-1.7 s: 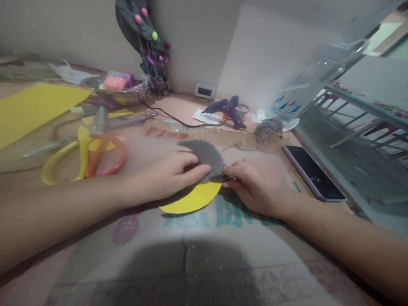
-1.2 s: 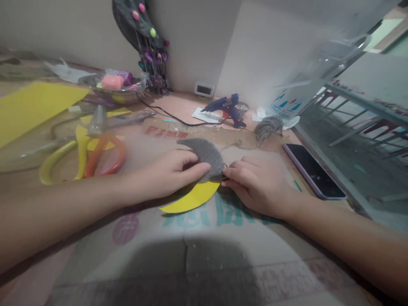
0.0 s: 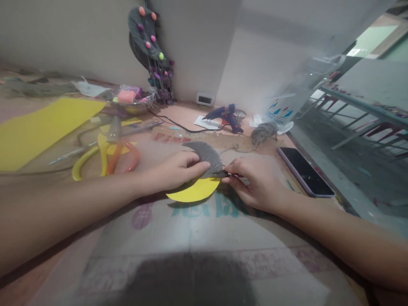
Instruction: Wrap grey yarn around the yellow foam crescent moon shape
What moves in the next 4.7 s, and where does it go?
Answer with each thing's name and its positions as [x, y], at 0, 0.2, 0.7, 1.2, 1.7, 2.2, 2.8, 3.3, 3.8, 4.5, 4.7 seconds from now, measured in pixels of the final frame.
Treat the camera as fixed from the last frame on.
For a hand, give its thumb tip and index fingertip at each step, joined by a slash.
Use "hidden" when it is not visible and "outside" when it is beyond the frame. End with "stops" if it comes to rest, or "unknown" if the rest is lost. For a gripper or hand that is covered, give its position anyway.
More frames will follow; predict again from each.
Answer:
yellow foam crescent partly wrapped in grey yarn: [210, 173] [210, 174] [210, 173] [210, 173] [210, 173] [209, 171] [211, 162] [214, 161] [216, 160] [213, 161] [216, 156]
small dark thread snips: [227, 174] [226, 175] [225, 175] [225, 175] [224, 176] [223, 173] [229, 153] [232, 153] [237, 165] [235, 163] [237, 153]
left hand: [212, 165]/[193, 175] [213, 166]/[194, 176] [212, 166]/[194, 176] [212, 166]/[193, 176] [212, 166]/[194, 176] [212, 164]/[196, 177] [211, 158]/[195, 171] [214, 171]/[199, 178] [214, 158]/[207, 164] [205, 167]/[205, 170] [210, 166]/[208, 172]
right hand: [225, 178]/[226, 176] [224, 178]/[226, 177] [224, 179]/[226, 177] [223, 178]/[226, 178] [222, 178]/[224, 179] [222, 175]/[224, 177] [219, 157]/[220, 164] [222, 155]/[227, 164] [223, 162]/[230, 170] [220, 161]/[226, 170] [225, 152]/[231, 165]

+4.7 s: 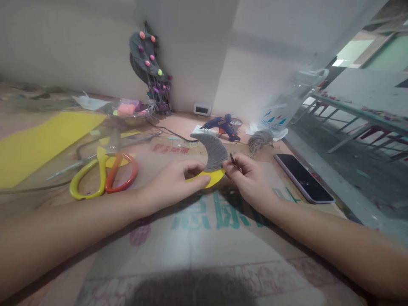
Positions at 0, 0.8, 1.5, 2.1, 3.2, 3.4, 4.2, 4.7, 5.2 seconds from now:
small dark thread snips: [235, 162] [226, 176] [227, 176] [227, 176] [227, 179] [228, 178] [228, 177] [226, 179] [245, 170]
left hand: [209, 176]/[207, 182] [210, 177]/[206, 188] [210, 180]/[202, 190] [211, 181]/[201, 191] [212, 182]/[204, 192] [212, 181]/[204, 192] [211, 179]/[204, 190] [211, 183]/[202, 192] [212, 179]/[209, 189]
right hand: [223, 162]/[230, 174] [227, 177]/[223, 175] [226, 179]/[223, 174] [227, 179]/[225, 176] [225, 181]/[221, 176] [225, 181]/[221, 176] [226, 181]/[222, 176] [225, 182]/[221, 178] [228, 171]/[232, 166]

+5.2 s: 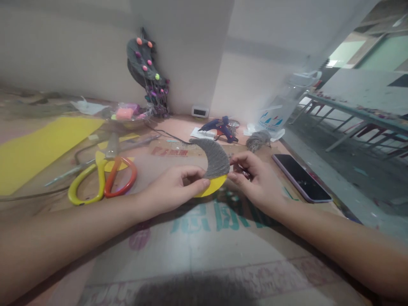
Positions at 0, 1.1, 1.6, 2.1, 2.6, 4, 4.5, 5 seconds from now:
small dark thread snips: [242, 171] [239, 170] [237, 176] [238, 172] [236, 172] [226, 181] [228, 180] [225, 183]
left hand: [210, 181]/[207, 190] [209, 181]/[205, 188] [207, 183]/[199, 190] [207, 183]/[203, 188] [207, 180]/[209, 184] [208, 185]/[205, 194] stops
right hand: [226, 173]/[230, 167] [224, 171]/[227, 181] [222, 176]/[226, 185] [223, 172]/[228, 183] [227, 177]/[228, 166] [227, 178]/[224, 180] [226, 182]/[223, 178] [225, 183]/[222, 181]

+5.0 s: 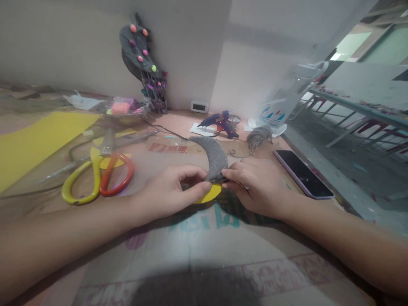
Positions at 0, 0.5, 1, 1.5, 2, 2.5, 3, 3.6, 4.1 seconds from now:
small dark thread snips: [225, 180] [233, 174] [242, 171] [239, 169] [230, 175] [227, 177] stops
left hand: [210, 185]/[205, 192] [210, 180]/[211, 186] [210, 182]/[201, 192] [208, 183]/[203, 191] [207, 177]/[206, 186] [206, 179]/[211, 186] [206, 181]/[217, 184] [207, 184]/[219, 184] [205, 183]/[221, 181]
right hand: [226, 181]/[222, 178] [231, 181]/[229, 172] [227, 171]/[234, 178] [226, 170]/[231, 178] [233, 176]/[225, 172] [228, 179]/[223, 175] stops

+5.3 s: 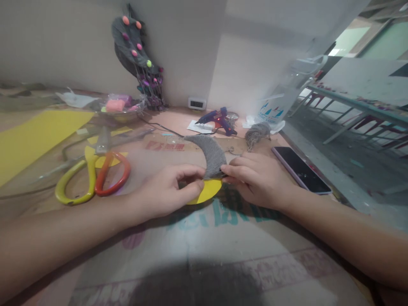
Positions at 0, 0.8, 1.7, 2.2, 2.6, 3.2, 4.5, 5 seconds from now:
yellow foam crescent partly wrapped in grey yarn: [214, 171] [215, 169] [216, 167] [216, 167] [215, 162] [213, 166] stops
small dark thread snips: [224, 175] [238, 162] [236, 158] [236, 158] [229, 173] [223, 174] [226, 172] [234, 162]
left hand: [202, 183]/[210, 188] [204, 177]/[206, 185] [203, 178]/[202, 186] [202, 179]/[201, 187] [204, 172]/[203, 183] [205, 178]/[205, 186] [204, 177]/[206, 184] [199, 178]/[207, 183]
right hand: [225, 175]/[222, 174] [224, 164]/[227, 174] [224, 161]/[226, 170] [224, 161]/[225, 171] [229, 181]/[226, 169] [222, 176]/[218, 172] [223, 175]/[218, 171] [223, 162]/[226, 170]

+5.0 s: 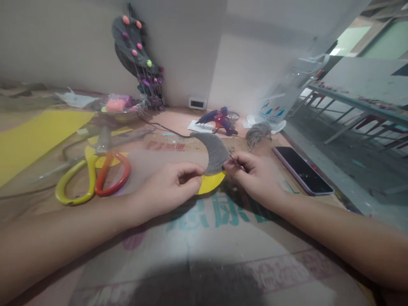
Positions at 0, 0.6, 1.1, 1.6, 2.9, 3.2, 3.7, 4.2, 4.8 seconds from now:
small dark thread snips: [235, 162] [239, 159] [236, 172] [236, 172] [238, 164] [224, 175] [224, 176] [222, 177] [219, 180]
left hand: [200, 178]/[207, 183] [200, 162]/[202, 172] [207, 176]/[199, 186] [207, 179]/[196, 189] [205, 167]/[194, 184] [206, 169]/[195, 185] [206, 170]/[196, 186] [206, 171]/[196, 186] [209, 175]/[198, 189]
right hand: [223, 162]/[227, 170] [226, 160]/[230, 171] [218, 172]/[225, 179] [218, 170]/[224, 179] [231, 172]/[229, 159] [225, 178]/[218, 174] [224, 177]/[219, 174] [223, 178]/[218, 174] [224, 182]/[220, 177]

